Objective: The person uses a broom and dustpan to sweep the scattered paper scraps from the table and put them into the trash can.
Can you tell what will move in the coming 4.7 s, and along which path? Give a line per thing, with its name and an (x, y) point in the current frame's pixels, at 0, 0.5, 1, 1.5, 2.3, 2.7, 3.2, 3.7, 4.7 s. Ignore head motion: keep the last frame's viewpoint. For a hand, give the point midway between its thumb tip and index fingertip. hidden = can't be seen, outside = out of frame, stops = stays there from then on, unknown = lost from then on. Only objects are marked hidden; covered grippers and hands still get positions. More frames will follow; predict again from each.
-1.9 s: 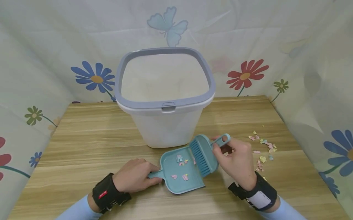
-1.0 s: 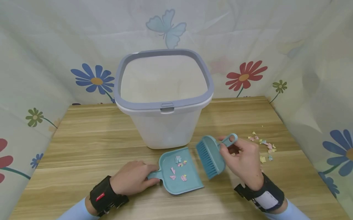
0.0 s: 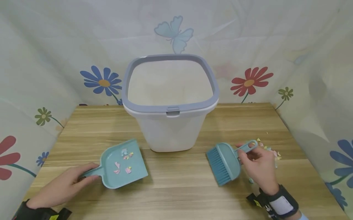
teal dustpan: (122, 164) (94, 117) (86, 66) (133, 52) (167, 62) (125, 44) (88, 94) (106, 146) (177, 179)
bunch of pastel paper scraps: (124, 162) (98, 115) (83, 79) (131, 78) (163, 88) hidden hidden hidden hidden
left hand: (108, 168) (78, 130) (65, 85) (114, 71) (140, 71) (109, 70) (74, 115) (91, 158) (162, 179)

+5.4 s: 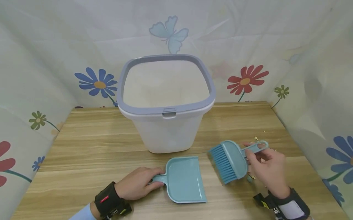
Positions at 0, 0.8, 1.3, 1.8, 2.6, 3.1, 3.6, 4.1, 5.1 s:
teal dustpan: (184, 180) (183, 179) (183, 179) (183, 178) (182, 174) (182, 174) (183, 174) (180, 178) (109, 167)
teal hand brush: (232, 160) (274, 173) (230, 163) (221, 149) (214, 161) (225, 159) (203, 167) (215, 161) (233, 156)
bunch of pastel paper scraps: hidden (257, 172) (232, 165) (209, 159) (208, 167) (208, 167) (195, 171) (173, 180) (104, 171)
left hand: (170, 177) (169, 178) (169, 178) (169, 176) (168, 174) (168, 174) (168, 174) (165, 177) (92, 169)
right hand: (248, 147) (278, 175) (232, 159) (228, 141) (226, 160) (228, 150) (208, 153) (224, 147) (244, 142)

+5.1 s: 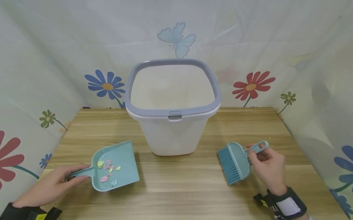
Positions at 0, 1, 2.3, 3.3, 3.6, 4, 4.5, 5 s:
teal dustpan: (114, 167) (83, 67) (163, 61) (89, 64) (82, 97) (103, 141) (136, 173) (164, 184)
bunch of pastel paper scraps: (108, 171) (75, 80) (164, 94) hidden hidden hidden hidden hidden
left hand: (97, 168) (60, 84) (139, 73) (79, 92) (73, 119) (87, 152) (119, 175) (148, 181)

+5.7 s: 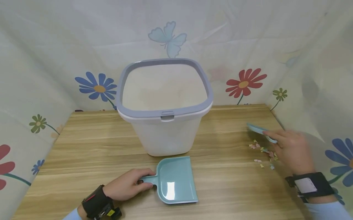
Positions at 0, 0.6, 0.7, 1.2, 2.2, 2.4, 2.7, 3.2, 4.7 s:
teal dustpan: (175, 180) (176, 179) (176, 178) (177, 178) (176, 177) (177, 177) (177, 178) (173, 179) (156, 183)
teal hand brush: (258, 131) (237, 152) (231, 158) (252, 143) (220, 156) (209, 158) (196, 166) (207, 161) (211, 163)
bunch of pastel paper scraps: (255, 145) (255, 145) (255, 145) (255, 145) (208, 164) (199, 168) (182, 175) (174, 177) (158, 181)
left hand: (160, 179) (161, 177) (161, 177) (162, 177) (163, 179) (163, 179) (163, 179) (159, 180) (141, 182)
right hand: (268, 137) (248, 161) (243, 164) (262, 138) (222, 156) (210, 158) (204, 152) (214, 147) (219, 149)

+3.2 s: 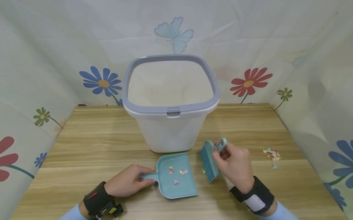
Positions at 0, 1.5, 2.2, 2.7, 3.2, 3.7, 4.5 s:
teal dustpan: (175, 176) (159, 179) (112, 160) (91, 118) (88, 77) (121, 62) (157, 61)
teal hand brush: (211, 159) (214, 162) (234, 160) (236, 161) stops
bunch of pastel paper scraps: (176, 174) (161, 177) (115, 157) (94, 117) (80, 87) (111, 79) (151, 84)
left hand: (162, 176) (144, 178) (95, 163) (73, 130) (66, 96) (97, 76) (135, 75)
right hand: (218, 146) (223, 147) (245, 147) (248, 146) stops

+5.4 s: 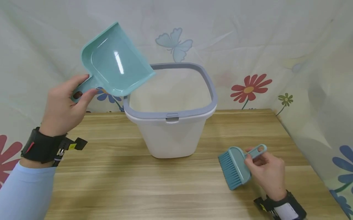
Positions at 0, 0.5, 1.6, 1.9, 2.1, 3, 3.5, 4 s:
teal dustpan: (116, 62) (94, 84) (120, 163) (135, 178) (143, 184) (166, 186) (171, 186) (175, 185)
teal hand brush: (238, 166) (237, 165) (237, 166) (250, 146) (262, 136) (260, 163) (225, 162) (201, 167)
bunch of pastel paper scraps: (274, 160) (274, 160) (274, 160) (274, 160) (274, 160) hidden hidden (190, 188)
left hand: (100, 85) (81, 108) (104, 172) (117, 183) (126, 186) (151, 184) (157, 185) (160, 185)
right hand: (249, 152) (249, 151) (250, 151) (262, 143) (272, 140) (264, 168) (226, 162) (212, 154)

